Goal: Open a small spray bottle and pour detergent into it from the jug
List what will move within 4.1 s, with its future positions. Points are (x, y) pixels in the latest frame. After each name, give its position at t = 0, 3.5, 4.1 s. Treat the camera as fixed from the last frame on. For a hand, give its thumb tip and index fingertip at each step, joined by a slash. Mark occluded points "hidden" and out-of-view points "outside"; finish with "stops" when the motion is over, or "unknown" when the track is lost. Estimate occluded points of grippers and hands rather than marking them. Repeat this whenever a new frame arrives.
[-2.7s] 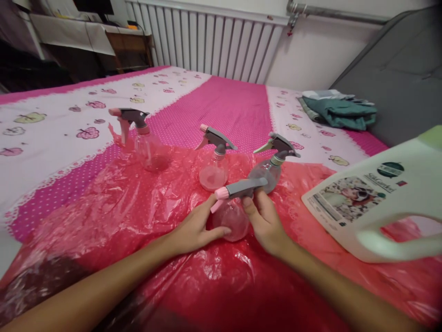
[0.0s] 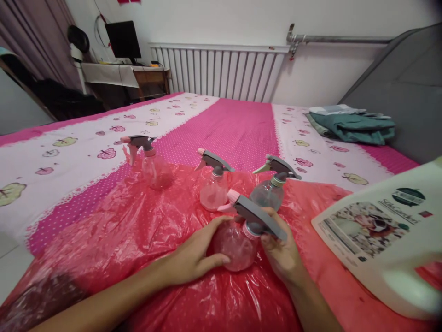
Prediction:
clear pink spray bottle body: (236, 245) (249, 237) (248, 238)
grey and pink trigger spray head: (254, 216) (271, 217) (266, 207)
left hand: (231, 263)/(232, 219) (282, 204)/(269, 199) (275, 207)/(273, 207)
right hand: (256, 237)/(246, 220) (262, 227)/(255, 214) (296, 204)/(276, 210)

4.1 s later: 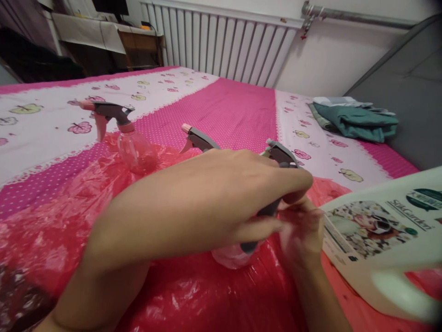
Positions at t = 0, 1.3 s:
grey and pink trigger spray head: (266, 214) (273, 238)
left hand: (282, 215)/(279, 215) (278, 192)/(284, 241)
right hand: (315, 210)/(276, 212) (254, 219)/(252, 219)

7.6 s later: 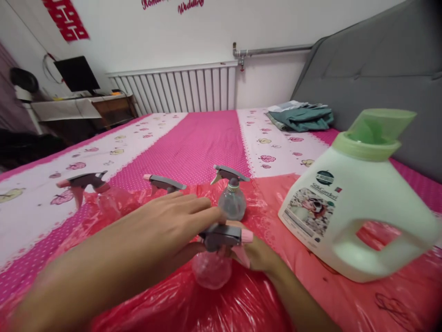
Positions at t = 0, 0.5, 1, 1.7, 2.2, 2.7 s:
clear pink spray bottle body: (212, 267) (212, 295) (186, 270) (176, 275) (171, 282) (176, 281)
grey and pink trigger spray head: (224, 237) (223, 249) (211, 238) (206, 251) (198, 258) (190, 263)
left hand: (207, 235)/(224, 236) (190, 290)/(184, 269) (191, 290)/(183, 243) (188, 294)/(178, 247) (184, 310)/(174, 251) (182, 317)/(171, 256)
right hand: (206, 245)/(198, 246) (200, 262)/(190, 250) unknown

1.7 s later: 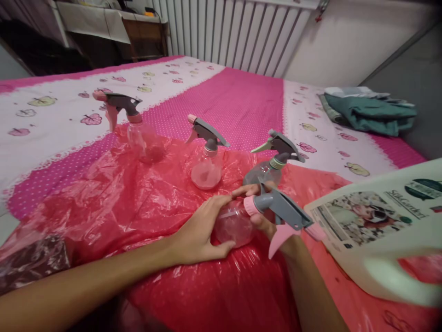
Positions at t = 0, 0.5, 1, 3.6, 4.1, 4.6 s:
clear pink spray bottle body: (234, 224) (223, 229) (224, 229) (218, 232) (221, 232) (222, 232)
grey and pink trigger spray head: (285, 212) (280, 217) (286, 220) (279, 218) (283, 236) (272, 244)
left hand: (236, 246)/(238, 195) (228, 258)/(229, 198) (223, 263)/(223, 202) (218, 261)/(219, 205) (222, 263)/(221, 207) (222, 263)/(222, 206)
right hand: (248, 216)/(242, 195) (234, 221)/(232, 200) (262, 220)/(234, 207) (256, 212)/(240, 193) (256, 230)/(241, 207) (245, 240)/(246, 217)

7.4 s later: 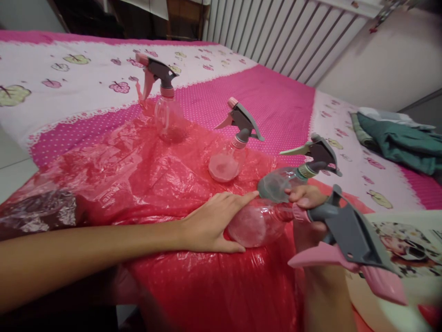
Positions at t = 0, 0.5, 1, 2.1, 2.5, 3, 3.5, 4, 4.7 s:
grey and pink trigger spray head: (352, 236) (359, 224) (369, 208) (355, 202) (334, 208) (385, 209) (334, 202) (368, 204) (355, 203)

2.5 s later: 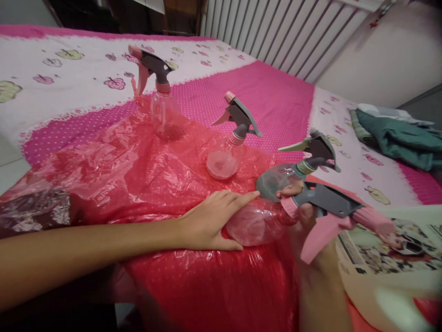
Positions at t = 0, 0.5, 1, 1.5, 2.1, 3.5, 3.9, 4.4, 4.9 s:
grey and pink trigger spray head: (331, 203) (385, 203) (331, 197) (367, 198) (353, 197) (364, 207) (324, 202) (328, 205) (325, 207)
right hand: (301, 203)/(288, 198) (364, 205)/(318, 189) (302, 200)/(285, 192) (354, 197)/(314, 186) (340, 196)/(306, 185) (343, 204)/(303, 195) (307, 205)/(282, 197) (309, 211)/(283, 199) (307, 213)/(282, 197)

